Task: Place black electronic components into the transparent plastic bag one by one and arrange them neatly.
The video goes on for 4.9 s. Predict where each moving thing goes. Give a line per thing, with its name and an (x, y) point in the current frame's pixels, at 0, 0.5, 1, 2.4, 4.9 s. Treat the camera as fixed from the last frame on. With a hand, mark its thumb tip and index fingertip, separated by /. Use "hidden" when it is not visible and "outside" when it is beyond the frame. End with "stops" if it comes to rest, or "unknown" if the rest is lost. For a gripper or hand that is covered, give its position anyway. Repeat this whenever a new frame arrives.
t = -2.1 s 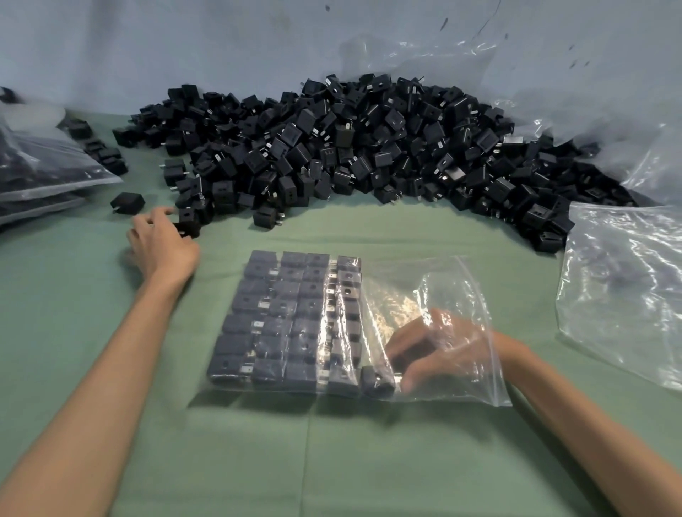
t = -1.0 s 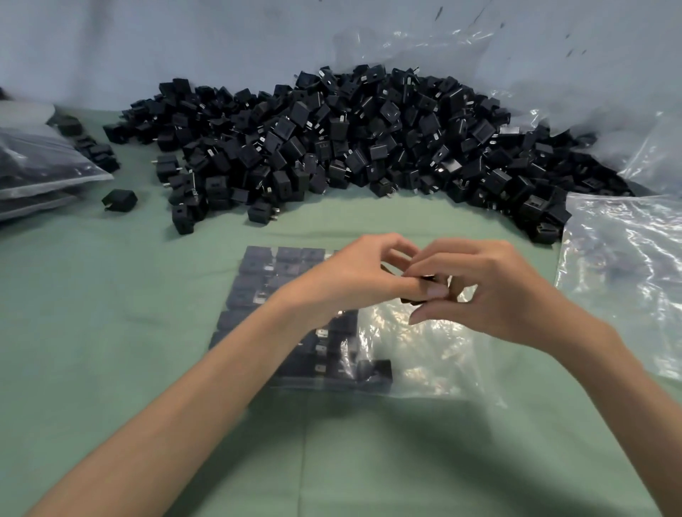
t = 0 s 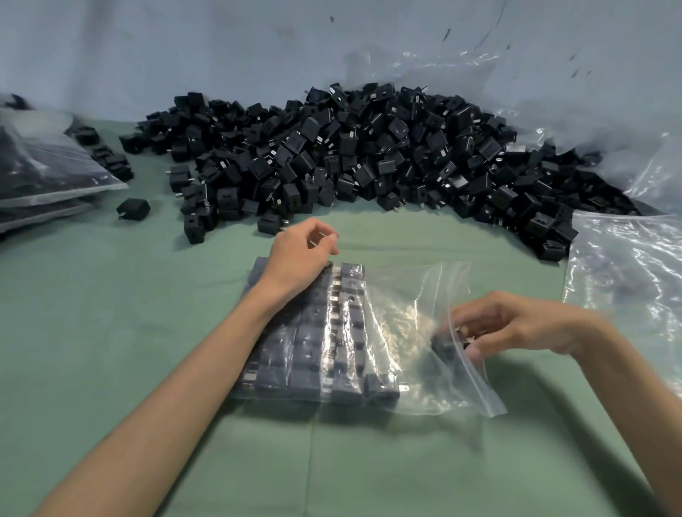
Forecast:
black plug adapter: (450, 345) (394, 347) (382, 365) stops
black plug adapter: (270, 224) (270, 224) (270, 224) (316, 211) hidden
left hand: (334, 232)/(339, 237) (334, 234)/(340, 239) (337, 239)/(341, 245) (328, 202)/(324, 191) (352, 243)/(354, 255)
right hand: (459, 354)/(433, 341) (398, 359)/(375, 334) (395, 363)/(393, 350) (460, 337)/(464, 353) unknown

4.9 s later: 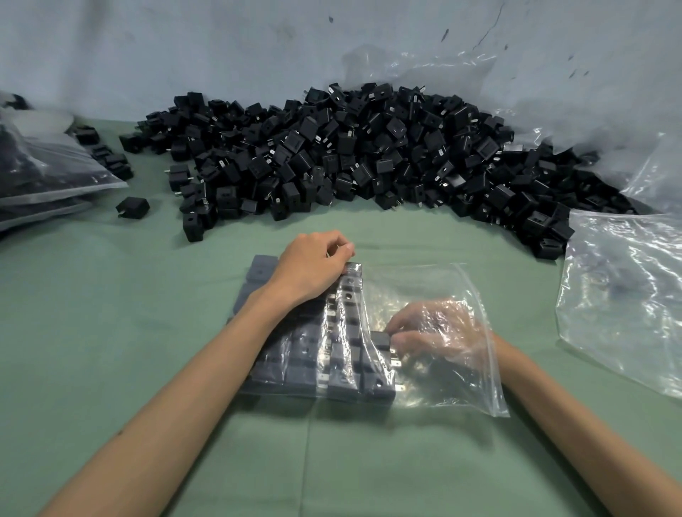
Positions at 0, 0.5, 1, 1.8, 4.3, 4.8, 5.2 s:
black plug adapter: hidden (297, 197) (305, 208) (394, 267) (377, 320) stops
black plug adapter: hidden hidden hidden (291, 248) (303, 243) (376, 268) (423, 325)
left hand: (350, 241)/(352, 253) (297, 205)/(295, 185) (308, 216)/(310, 206) (398, 250)/(402, 247) (308, 228)/(306, 228) (392, 248)/(382, 231) (452, 303)/(441, 258)

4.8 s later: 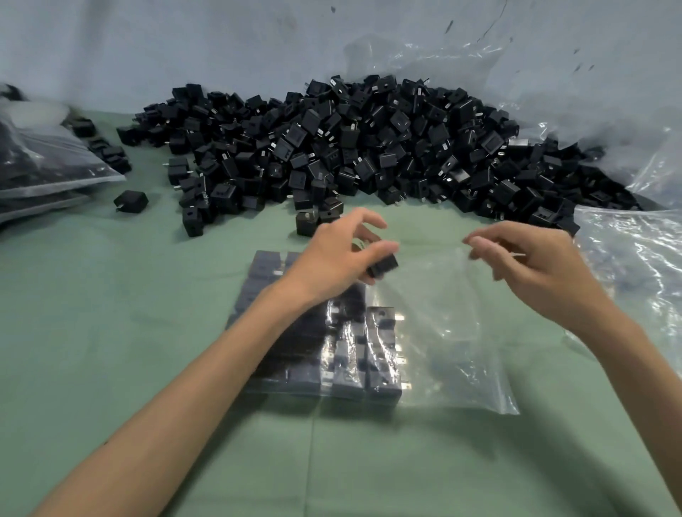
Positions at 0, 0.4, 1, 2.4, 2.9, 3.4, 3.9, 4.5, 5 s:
black plug adapter: (382, 263) (430, 322) (464, 313) (380, 298) stops
black plug adapter: (307, 223) (307, 223) (307, 223) (307, 223) (307, 223) (311, 220) (317, 213) (462, 284) (510, 295)
left hand: (397, 244)/(387, 226) (459, 300)/(448, 253) (343, 235)/(345, 242) (344, 238)/(346, 249) (318, 237)/(319, 235) (320, 241)/(326, 238) (328, 217)/(337, 213) (434, 295)/(450, 294) (357, 233)/(370, 234)
right hand: (469, 237)/(460, 244) (418, 348)/(401, 301) (469, 323)/(441, 302) (395, 315)/(390, 295) (403, 311)/(388, 286) (407, 334)/(396, 306) (458, 323)/(430, 315) (453, 298)/(431, 259) (497, 302)/(491, 290)

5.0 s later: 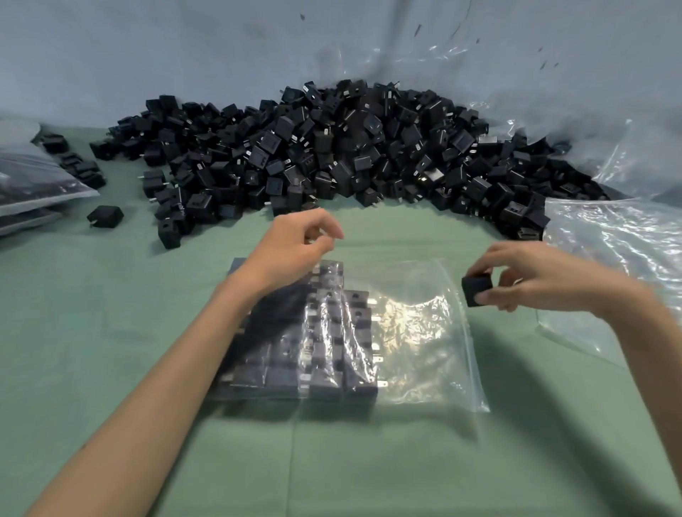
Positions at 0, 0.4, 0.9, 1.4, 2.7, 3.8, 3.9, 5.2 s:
black plug adapter: (476, 289) (424, 310) (384, 289) (356, 284) (357, 284) hidden hidden (356, 285)
black plug adapter: (307, 225) (307, 225) (307, 225) (307, 225) (312, 216) (402, 262) (419, 260) (435, 295)
left hand: (332, 237)/(345, 237) (318, 247)/(330, 248) (321, 251)/(333, 252) (320, 253)/(334, 257) (322, 220)/(321, 200) (404, 286)/(390, 254) (399, 290)/(390, 239) (343, 259)/(347, 254)
right hand: (471, 296)/(464, 285) (422, 315)/(394, 278) (377, 303)/(373, 292) (371, 293)/(363, 285) (375, 292)/(366, 283) (397, 277)/(389, 248) (411, 258)/(407, 251) (449, 323)/(436, 319)

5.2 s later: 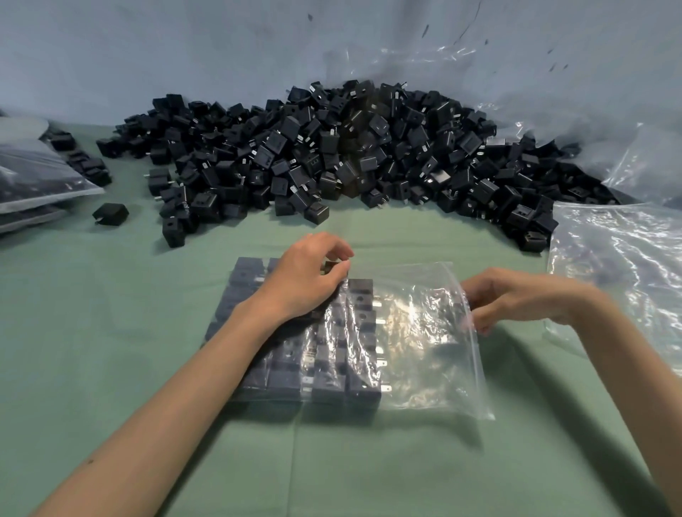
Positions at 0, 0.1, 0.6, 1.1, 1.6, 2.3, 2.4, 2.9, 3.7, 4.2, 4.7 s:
black plug adapter: (441, 299) (442, 301) (394, 284) (382, 274) (371, 271) (362, 273) stops
black plug adapter: (317, 212) (317, 212) (317, 212) (317, 212) (317, 212) (317, 212) (317, 212) (317, 212) (323, 209) (331, 209) (404, 277)
left hand: (347, 260)/(351, 255) (350, 262)/(352, 257) (362, 275)/(356, 265) (364, 276)/(358, 256) (349, 262)/(362, 256) (340, 258)/(356, 253) (342, 261)/(358, 256) (354, 266)/(370, 254) (322, 219)/(328, 217) (337, 214)/(338, 214) (416, 265)/(407, 248)
right hand: (455, 327)/(440, 323) (444, 319)/(415, 296) (388, 289)/(385, 278) (387, 281)/(381, 264) (387, 278)/(371, 260) (390, 286)/(379, 267) (388, 291)/(376, 268) (393, 294)/(376, 273) (381, 293)/(366, 271) (435, 324)/(410, 320) (393, 302)/(372, 252)

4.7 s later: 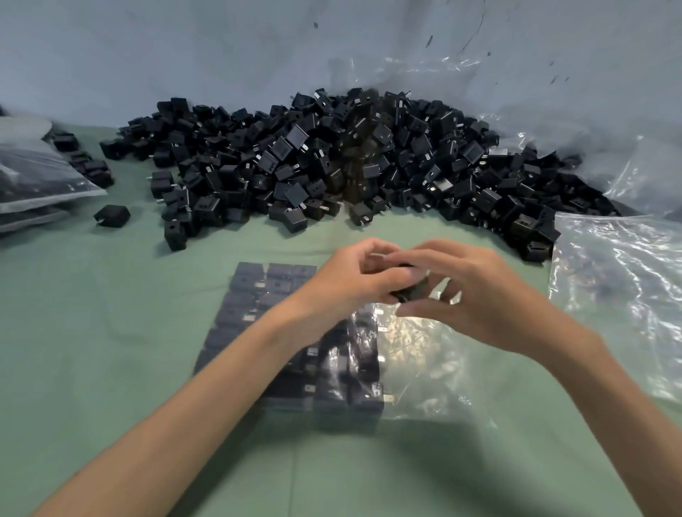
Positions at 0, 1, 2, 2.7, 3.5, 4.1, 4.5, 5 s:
black plug adapter: (410, 286) (473, 308) (408, 390) (409, 390) (408, 397) stops
black plug adapter: (294, 220) (294, 220) (294, 220) (294, 220) (297, 216) (453, 284) (480, 310) (405, 357)
left hand: (422, 274)/(412, 256) (371, 277)/(368, 286) (368, 276)/(365, 288) (368, 276)/(365, 288) (312, 225)/(303, 216) (474, 313)/(464, 236) (353, 266)/(349, 248) (354, 270)/(354, 258)
right hand: (399, 311)/(377, 260) (457, 330)/(425, 304) (414, 388)/(386, 370) (420, 394)/(409, 373) (427, 369)/(422, 366) (428, 294)/(419, 264) (464, 327)/(446, 309) (397, 348)/(389, 355)

